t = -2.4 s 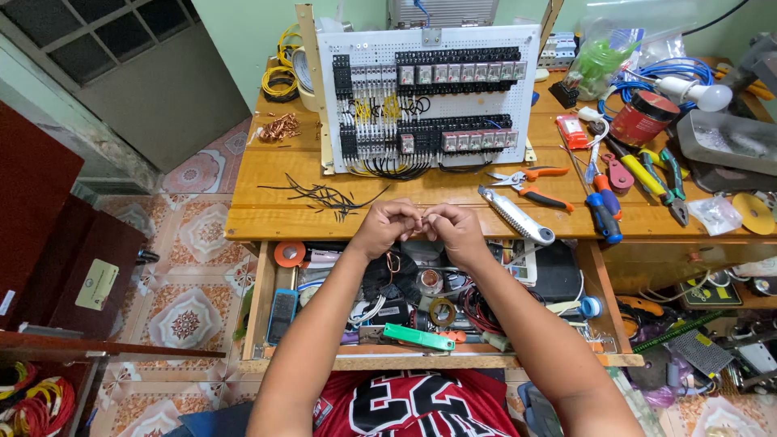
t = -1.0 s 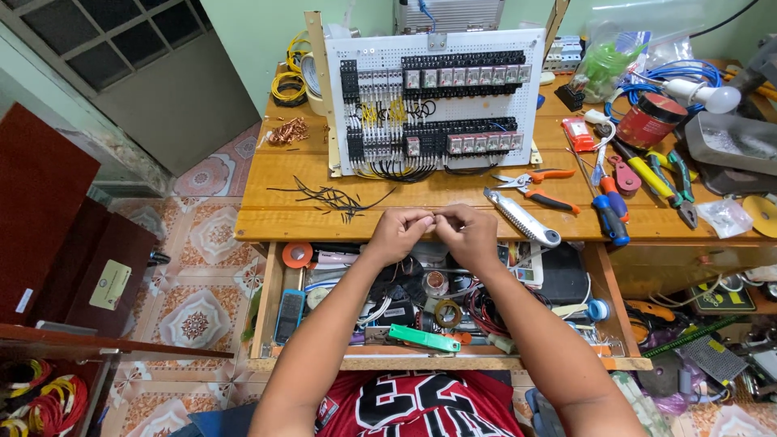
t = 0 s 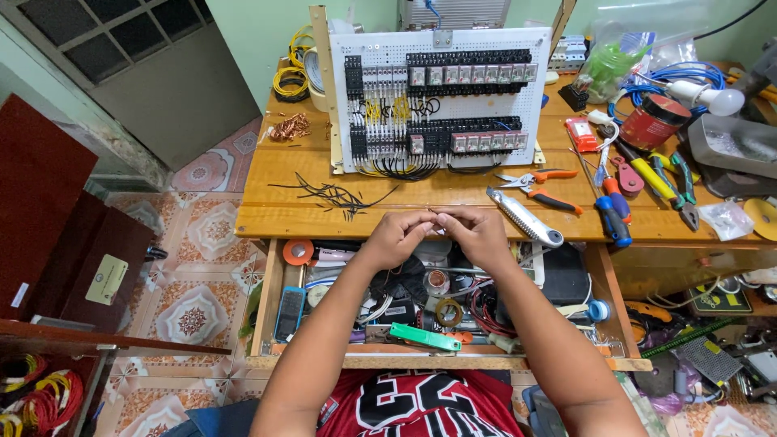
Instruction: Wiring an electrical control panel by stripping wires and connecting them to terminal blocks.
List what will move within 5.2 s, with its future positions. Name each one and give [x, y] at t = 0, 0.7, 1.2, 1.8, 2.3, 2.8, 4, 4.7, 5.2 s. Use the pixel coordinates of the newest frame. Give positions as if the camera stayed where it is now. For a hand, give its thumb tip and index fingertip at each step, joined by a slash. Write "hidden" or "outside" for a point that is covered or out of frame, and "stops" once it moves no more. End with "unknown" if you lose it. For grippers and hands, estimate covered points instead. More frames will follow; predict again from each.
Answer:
thin black-insulated copper wire: [436, 222] [429, 215] [434, 215] [431, 218] [430, 223] [436, 223] [434, 219] [420, 209] [449, 210]
left hand: [432, 222]/[443, 221] [434, 216]/[435, 209] [434, 216]/[441, 210] [430, 219]/[438, 220] [431, 225]/[434, 225] [433, 227]/[432, 223] [424, 226]/[432, 219] [413, 206]/[416, 202] [410, 199]/[412, 198]
right hand: [440, 217]/[435, 207] [430, 222]/[428, 217] [440, 213]/[437, 208] [438, 213]/[435, 201] [432, 218]/[427, 212] [439, 222]/[439, 219] [445, 200]/[441, 200] [429, 215]/[431, 228] [519, 225]/[526, 233]

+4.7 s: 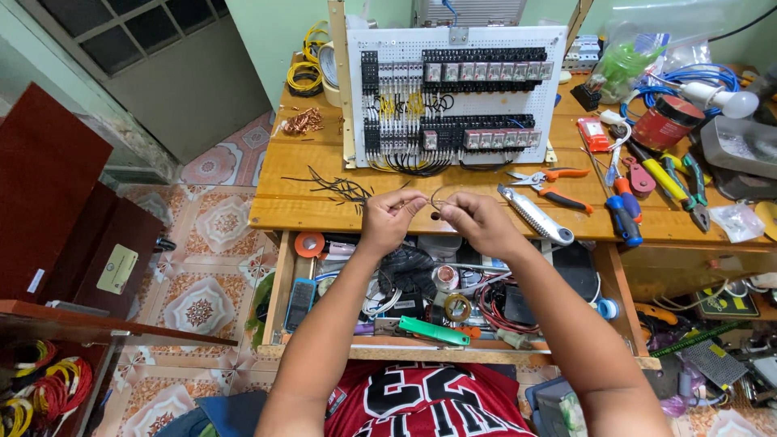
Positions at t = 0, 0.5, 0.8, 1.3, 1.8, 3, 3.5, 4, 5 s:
thin black-insulated copper wire: [435, 202] [465, 202] [470, 191] [451, 184] [424, 191] [452, 200] [435, 185] [434, 199] [434, 197]
left hand: [428, 198]/[431, 194] [426, 190]/[427, 189] [419, 193]/[421, 189] [407, 185]/[408, 183] [421, 195]/[423, 193] [441, 211]/[445, 209] [416, 194]/[420, 193] [428, 208]/[432, 207] [428, 203]/[431, 206]
right hand: [443, 207]/[445, 220] [534, 218]/[540, 227] [597, 189]/[599, 188] [526, 179]/[526, 168] [425, 187]/[427, 188] [468, 137]/[463, 137] [452, 181]/[453, 170] [436, 197]/[435, 195] [439, 194]/[441, 194]

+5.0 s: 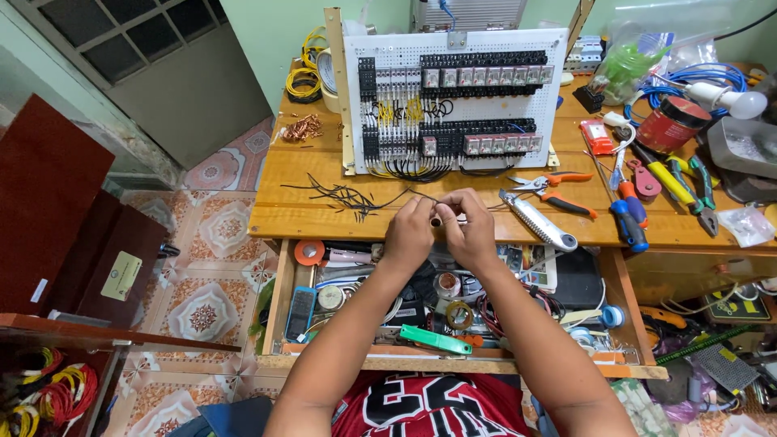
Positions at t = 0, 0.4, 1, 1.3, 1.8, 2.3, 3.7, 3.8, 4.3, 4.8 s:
thin black-insulated copper wire: [435, 205] [441, 206] [483, 227] [451, 222] [422, 208] [438, 205] [438, 209] [444, 213] [445, 226] [459, 260]
left hand: [429, 211]/[432, 214] [443, 213]/[438, 224] [464, 243]/[450, 254] [447, 225]/[441, 223] [419, 208]/[419, 206] [430, 208]/[433, 205] [431, 213]/[441, 206] [429, 216]/[441, 216] [442, 228]/[444, 220] [472, 267]/[458, 261]
right hand: [439, 202]/[441, 202] [445, 202]/[441, 203] [516, 140]/[512, 143] [415, 170]/[417, 169] [413, 199]/[407, 193] [449, 197]/[446, 196] [444, 195]/[443, 200] [456, 182]/[458, 188] [483, 162]/[482, 167] [365, 197]/[369, 190]

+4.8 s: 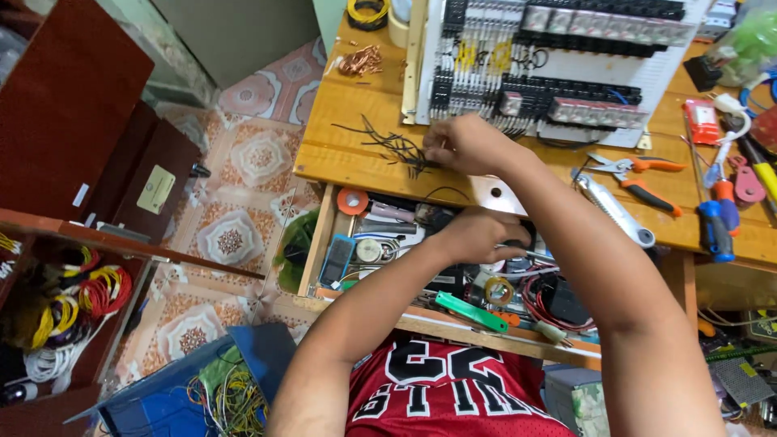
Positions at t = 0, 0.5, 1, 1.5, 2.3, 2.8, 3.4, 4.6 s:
thin black-insulated copper wire: [522, 243] [522, 242] hidden hidden [499, 181] [507, 194] [501, 187] hidden
bunch of black insulation scraps: [398, 147] [396, 145] [382, 141] [375, 139] stops
left hand: [538, 254]/[518, 243] [526, 254]/[508, 242] [524, 249]/[509, 242] [517, 224]/[519, 215] [493, 179]/[492, 178] [514, 191]/[507, 188] [508, 178]/[499, 182] [493, 179]/[479, 180]
right hand: [430, 155]/[434, 147] [434, 179]/[439, 172] [402, 157]/[405, 141] [424, 129]/[424, 119] [516, 188]/[512, 185] [505, 205]/[506, 182] [504, 190]/[509, 189] [402, 155]/[404, 151]

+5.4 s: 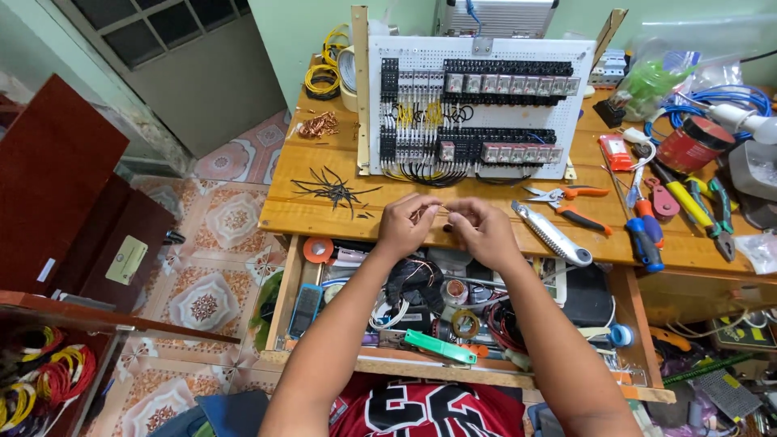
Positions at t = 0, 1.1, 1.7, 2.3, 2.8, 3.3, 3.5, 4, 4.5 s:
thin black-insulated copper wire: [443, 208] [446, 220] [452, 225] [451, 232] [441, 233] [447, 226] [450, 228] [458, 223] [469, 222]
left hand: [434, 208]/[440, 204] [444, 220]/[449, 217] [447, 227]/[454, 224] [448, 225]/[453, 217] [447, 233]/[446, 231] [444, 221]/[450, 228] [451, 220]/[459, 224] [465, 226]/[476, 224] [469, 230]/[476, 233]
right hand: [451, 218]/[445, 205] [451, 219]/[445, 213] [456, 222]/[451, 222] [453, 223]/[450, 212] [444, 236]/[439, 230] [450, 224]/[447, 220] [455, 223]/[453, 217] [468, 212]/[465, 209] [476, 204]/[474, 204]

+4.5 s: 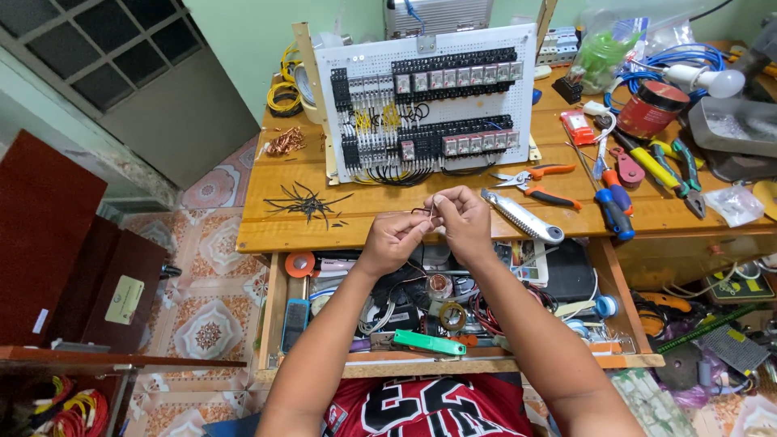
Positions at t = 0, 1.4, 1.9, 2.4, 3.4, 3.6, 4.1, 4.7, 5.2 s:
thin black-insulated copper wire: [431, 215] [417, 223] [418, 219] [429, 213] [451, 205] [436, 197] [408, 193] [405, 213] [413, 202]
left hand: [429, 223]/[437, 225] [415, 218]/[421, 213] [415, 218]/[417, 216] [430, 226]/[430, 231] [443, 257]/[443, 261] [428, 235]/[428, 235] [400, 214]/[400, 214] [419, 219]/[420, 218] [411, 206]/[413, 222]
right hand: [437, 197]/[436, 196] [419, 218]/[416, 211] [420, 210]/[418, 210] [437, 190]/[433, 195] [476, 113]/[472, 119] [467, 107]/[460, 112] [432, 174]/[424, 175] [413, 209]/[406, 203] [418, 192]/[417, 203]

